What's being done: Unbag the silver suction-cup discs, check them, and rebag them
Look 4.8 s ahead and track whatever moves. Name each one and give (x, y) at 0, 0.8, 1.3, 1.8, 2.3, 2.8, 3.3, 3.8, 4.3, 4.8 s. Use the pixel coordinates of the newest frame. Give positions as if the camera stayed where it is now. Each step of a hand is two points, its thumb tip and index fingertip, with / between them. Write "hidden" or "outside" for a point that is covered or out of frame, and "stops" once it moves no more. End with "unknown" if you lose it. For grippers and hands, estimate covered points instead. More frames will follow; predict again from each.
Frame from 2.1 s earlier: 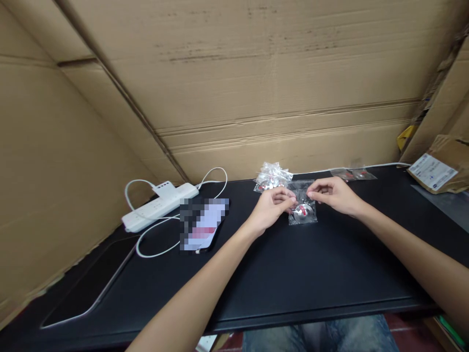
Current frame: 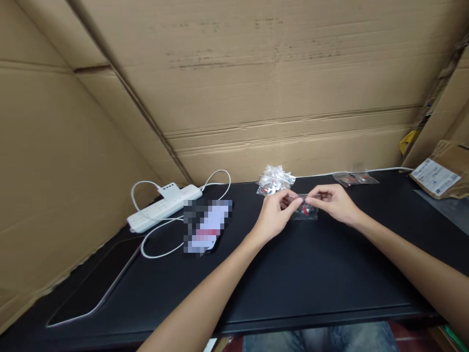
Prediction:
clear bag with silver discs: (306, 207) (307, 215) (304, 219) (305, 221) (309, 225) (306, 222) (306, 218) (298, 198) (329, 171) (344, 175)
left hand: (303, 201)/(301, 200) (300, 199)/(300, 210) (303, 204)/(304, 213) (303, 207)/(303, 215) (304, 205)/(300, 218) (302, 206)/(297, 217) (302, 207)/(298, 216) (300, 197)/(296, 201) (300, 197)/(299, 194) (303, 202)/(303, 202)
right hand: (306, 201)/(308, 203) (310, 203)/(309, 206) (310, 205)/(307, 208) (307, 208)/(309, 211) (306, 210)/(307, 214) (308, 211)/(309, 212) (311, 204)/(313, 209) (308, 208)/(306, 201) (334, 177)/(338, 177) (350, 178)/(357, 173)

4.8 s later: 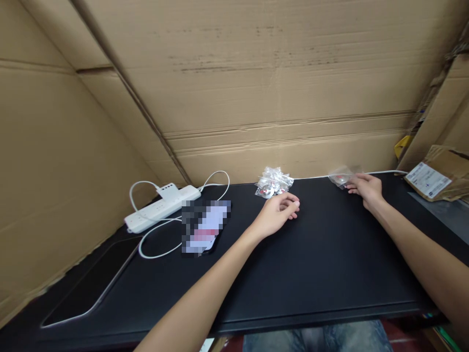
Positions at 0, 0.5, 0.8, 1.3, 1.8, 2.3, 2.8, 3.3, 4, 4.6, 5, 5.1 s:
small clear plastic bag: hidden hidden hidden hidden (286, 197) (300, 206) (298, 197) (293, 197) (291, 188) (282, 188) (262, 204) (262, 204)
silver suction-cup disc: hidden hidden hidden hidden hidden hidden hidden hidden (294, 192) (304, 193) (308, 193) (304, 194)
left hand: (301, 203)/(301, 203) (278, 196)/(278, 192) (275, 201)/(269, 188) (272, 200)/(267, 195) (286, 202)/(281, 189) (302, 206)/(300, 201) (293, 199)/(289, 191) (292, 197)/(286, 189) (287, 191)/(284, 185) (268, 183)/(265, 179) (267, 196)/(267, 193) (273, 189)/(274, 189)
right hand: (347, 180)/(353, 176) (344, 184)/(341, 181) (344, 184)/(344, 181) (346, 183)/(348, 181) (311, 195)/(308, 185) (305, 194)/(302, 202) (316, 186)/(313, 185) (303, 200)/(301, 190) (305, 194)/(301, 194) (308, 192)/(311, 196) stops

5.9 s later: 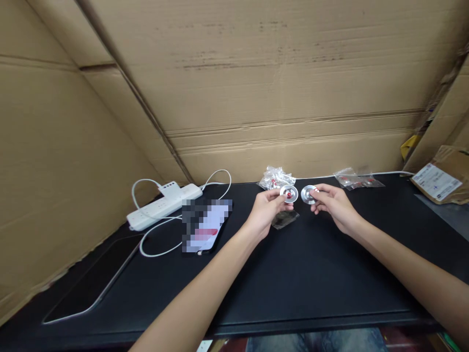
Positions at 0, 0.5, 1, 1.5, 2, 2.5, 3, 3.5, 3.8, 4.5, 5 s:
silver suction-cup disc: (309, 195) (322, 201) (321, 201) (320, 201) (319, 201) (319, 200) (319, 197) (304, 201) (301, 203) (304, 202) (323, 209)
silver suction-cup disc: (289, 194) (290, 196) (298, 201) (298, 203) (299, 212) (307, 213) stops
small red peg: (289, 195) (290, 196) (302, 203) (309, 197) hidden hidden hidden hidden hidden hidden hidden
small red peg: (315, 192) hidden hidden hidden (321, 206) (321, 204) (320, 202) (319, 200) (319, 197) hidden hidden
left hand: (291, 195)/(294, 194) (292, 195)/(296, 195) (307, 206)/(310, 204) (301, 205)/(302, 203) (297, 204)/(300, 205) (296, 205)/(300, 200) (294, 201)/(298, 202) (310, 202)/(310, 204) (298, 202)/(301, 208) (297, 194)/(300, 199) (289, 195)/(292, 200)
right hand: (309, 191)/(309, 193) (314, 202)/(316, 203) (305, 206)/(299, 206) (311, 194)/(314, 194) (328, 183)/(334, 188) (319, 201)/(318, 201) (321, 195)/(322, 200) (307, 200)/(306, 202) (308, 195)/(311, 199) (306, 199)/(318, 209) (324, 203)/(334, 210)

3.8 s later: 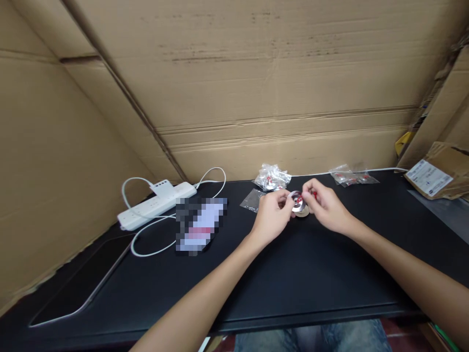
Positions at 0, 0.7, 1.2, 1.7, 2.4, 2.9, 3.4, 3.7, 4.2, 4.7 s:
silver suction-cup disc: (296, 200) (300, 200) (318, 207) stops
small red peg: hidden hidden hidden (328, 197) (304, 206) (303, 205) (301, 203) (302, 205) (301, 205) (302, 200)
small red peg: (314, 195) hidden hidden (330, 199) (308, 206) (305, 208) hidden hidden hidden hidden
left hand: (293, 200)/(297, 206) (292, 192)/(295, 197) (284, 193)/(288, 198) (290, 199)/(295, 203) (307, 212)/(303, 211) (304, 211)/(305, 214) (298, 206)/(301, 208) (300, 207)/(302, 210) (302, 205)/(305, 208) (300, 200)/(302, 204)
right hand: (303, 192)/(307, 197) (301, 196)/(313, 206) (320, 201)/(330, 207) (317, 180)/(318, 191) (310, 186)/(299, 193) (303, 202)/(296, 197) (327, 191)/(313, 186) (330, 196)/(315, 194) (301, 206)/(302, 206) (303, 199)/(306, 196)

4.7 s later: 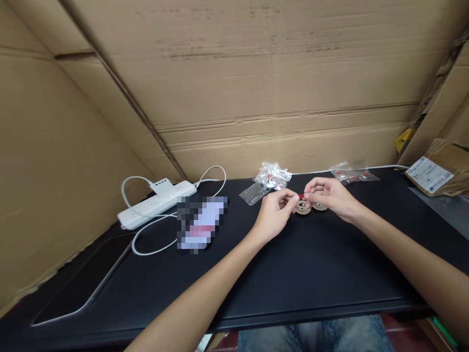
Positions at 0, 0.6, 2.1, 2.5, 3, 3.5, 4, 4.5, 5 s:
silver suction-cup disc: (303, 207) (303, 207) (301, 206) (299, 203) (299, 199) (299, 199) (299, 197) (295, 197) (303, 194)
left hand: (300, 197)/(302, 201) (299, 197)/(302, 208) (304, 211)/(296, 207) (299, 208)/(299, 206) (299, 206)/(298, 203) (302, 207)/(307, 198) (298, 199)/(300, 196) stops
right hand: (303, 197)/(306, 194) (302, 201)/(299, 201) (306, 205)/(304, 211) (304, 206)/(302, 212) (304, 202)/(303, 207) (305, 202)/(304, 208) (302, 197)/(299, 201) (298, 200)/(295, 196) (297, 204)/(298, 190)

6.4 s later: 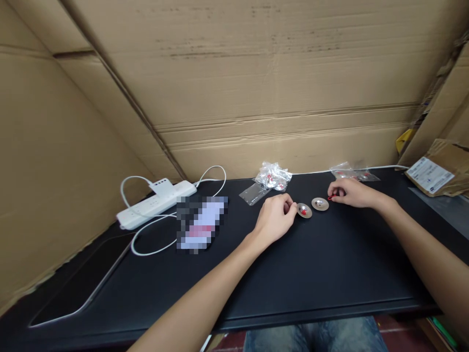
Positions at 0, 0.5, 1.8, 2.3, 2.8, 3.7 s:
silver suction-cup disc: (320, 203) (317, 206) (294, 186) (298, 189) stops
small red peg: (330, 198) (316, 206) (301, 191) (304, 191) (306, 191) (297, 193)
left hand: (296, 205)/(296, 211) (294, 204)/(294, 210) (294, 186)/(302, 182) (299, 191)/(305, 182) (302, 192)/(307, 183) (306, 201)/(303, 185)
right hand: (335, 198)/(331, 198) (321, 202)/(320, 206) (304, 191)/(300, 188) (304, 192)/(297, 190) (304, 192)/(298, 190) (299, 195)/(300, 191)

